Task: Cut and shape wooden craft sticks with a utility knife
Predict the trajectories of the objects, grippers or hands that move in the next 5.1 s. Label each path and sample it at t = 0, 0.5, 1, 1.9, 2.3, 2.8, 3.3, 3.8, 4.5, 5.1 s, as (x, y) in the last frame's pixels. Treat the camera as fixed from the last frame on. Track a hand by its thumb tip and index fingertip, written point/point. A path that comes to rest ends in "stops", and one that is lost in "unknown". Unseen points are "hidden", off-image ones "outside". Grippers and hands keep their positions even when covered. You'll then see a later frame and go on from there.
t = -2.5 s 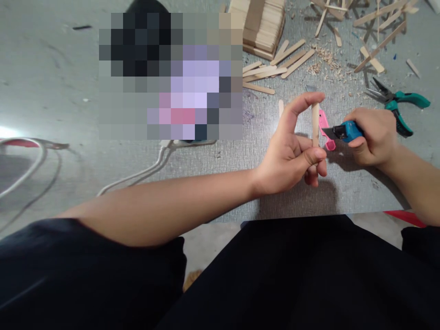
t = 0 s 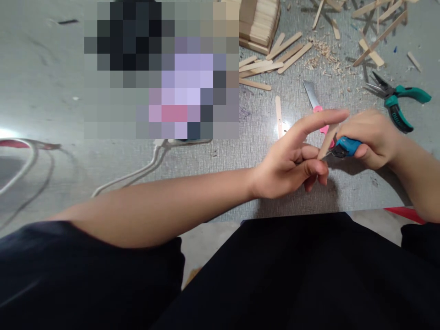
wooden craft stick: (326, 147) (328, 160) (324, 156) (315, 124) (312, 122) (315, 124) (314, 124) (313, 125) (318, 136) (311, 120)
blue utility knife: hidden (347, 156) (346, 154) (346, 134) (350, 130) (347, 135) (347, 135) (346, 134) (347, 144) (344, 131)
left hand: (330, 170)/(347, 109) (330, 192)/(360, 151) (332, 175)/(353, 132) (331, 150)/(311, 88) (330, 146)/(306, 82) (327, 146)/(314, 86) (326, 145)/(315, 87) (325, 148)/(315, 85) (330, 163)/(337, 102) (329, 141)/(306, 81)

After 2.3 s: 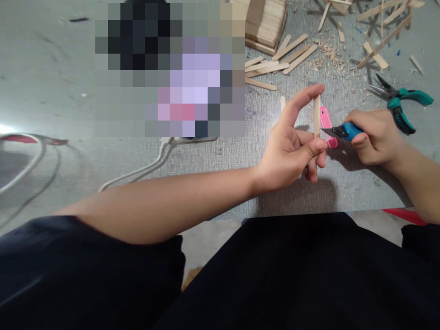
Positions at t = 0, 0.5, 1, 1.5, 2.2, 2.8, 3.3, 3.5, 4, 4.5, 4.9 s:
wooden craft stick: (317, 123) (319, 124) (318, 125) (318, 126) (323, 136) (315, 121) (311, 117) (311, 117) (315, 120) (315, 121) (316, 134)
blue utility knife: (353, 131) (350, 136) (350, 136) (349, 135) (350, 144) (347, 131) (350, 127) (353, 125) (350, 130) (351, 130) (349, 141)
left hand: (335, 145)/(310, 83) (332, 146)/(318, 87) (331, 145)/(319, 89) (330, 148)/(320, 86) (335, 162)/(341, 103) (334, 141)/(311, 83) (331, 134)/(308, 80) (329, 133)/(307, 79) (332, 141)/(309, 79) (329, 143)/(312, 80) (327, 160)/(319, 95)
right hand: (348, 143)/(348, 139) (343, 146)/(345, 143) (344, 147)/(343, 140) (343, 149)/(342, 139) (346, 155)/(353, 150) (340, 144)/(336, 136) (335, 141)/(339, 129) (344, 137)/(345, 133) (347, 140)/(342, 138) (348, 139)/(345, 138) (349, 151)/(345, 145)

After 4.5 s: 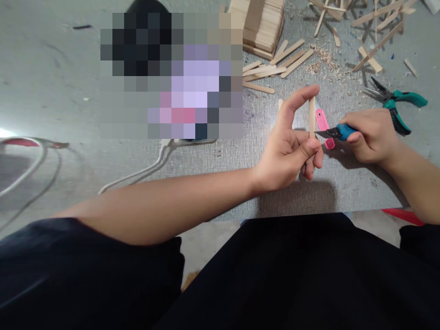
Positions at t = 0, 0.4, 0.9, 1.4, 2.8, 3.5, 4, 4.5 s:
wooden craft stick: (312, 123) (313, 136) (312, 141) (311, 139) (319, 131) (320, 133) (320, 133) (321, 136)
blue utility knife: (347, 131) (346, 142) (345, 145) (343, 143) (350, 140) stops
left hand: (325, 144)/(308, 83) (323, 161)/(315, 97) (328, 169)/(317, 108) (322, 160)/(316, 101) (325, 155)/(326, 100) (327, 157)/(327, 95) (327, 157)/(328, 99) (328, 157)/(330, 103)
right hand: (344, 140)/(342, 139) (345, 152)/(342, 146) (342, 156)/(342, 149) (339, 151)/(348, 148) (347, 136)/(363, 151) (351, 145)/(364, 149) stops

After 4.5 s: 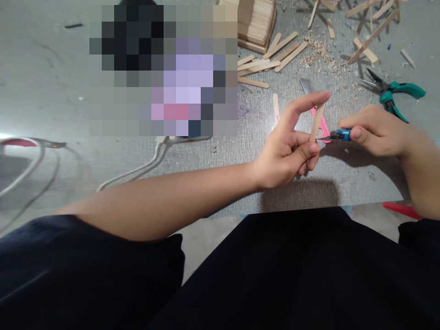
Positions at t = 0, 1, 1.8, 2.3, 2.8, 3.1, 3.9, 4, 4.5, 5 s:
wooden craft stick: (316, 128) (311, 139) (310, 124) (310, 123) (313, 127) (314, 128) (308, 126) (307, 124) (303, 116) (307, 110)
blue utility knife: (346, 135) (338, 143) (341, 131) (341, 128) (358, 113) (347, 127) (348, 109) (353, 102) (359, 92) (359, 92)
left hand: (322, 149)/(324, 95) (315, 163)/(321, 120) (323, 148)/(313, 88) (322, 143)/(311, 83) (317, 144)/(313, 90) (317, 148)/(318, 95) (313, 140)/(307, 89) (311, 138)/(306, 93) (312, 129)/(311, 108) (316, 124)/(308, 108)
right hand: (348, 138)/(361, 142) (339, 152)/(348, 147) (340, 142)/(344, 136) (340, 132)/(350, 135) (362, 117)/(354, 130) (344, 131)/(343, 139) (326, 118)/(341, 111) (328, 112)/(343, 108) (360, 93)/(372, 89) (383, 102)/(380, 93)

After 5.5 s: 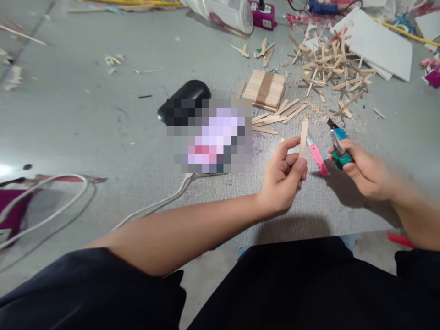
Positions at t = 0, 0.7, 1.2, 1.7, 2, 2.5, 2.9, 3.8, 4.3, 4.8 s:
green-handled needle-nose pliers: (342, 157) (330, 160) (331, 161) (334, 159) (334, 161) (334, 162) (332, 163) (334, 161) (340, 158) (331, 158)
left hand: (307, 159)/(304, 142) (304, 160)/(306, 143) (306, 160)/(308, 145) (308, 152)/(307, 169) (307, 155)/(308, 173) (307, 155)/(310, 171) (308, 156)/(310, 167) (316, 153)/(307, 169) (324, 165)/(302, 177) (307, 149)/(304, 159)
right hand: (341, 167)/(330, 157) (325, 172)/(319, 163) (324, 171)/(319, 164) (325, 169)/(322, 163) (326, 171)/(323, 166) (325, 173)/(325, 168) (324, 172)/(323, 167) (326, 171)/(322, 166) (334, 170)/(325, 163) (326, 167)/(323, 158)

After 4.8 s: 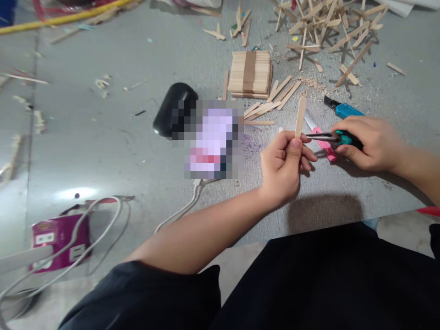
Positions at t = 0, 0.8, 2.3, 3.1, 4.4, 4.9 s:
left hand: (305, 134)/(306, 145) (307, 137)/(311, 147) (309, 142)/(315, 141) (309, 144)/(315, 134) (309, 136)/(308, 148) (311, 136)/(310, 147)

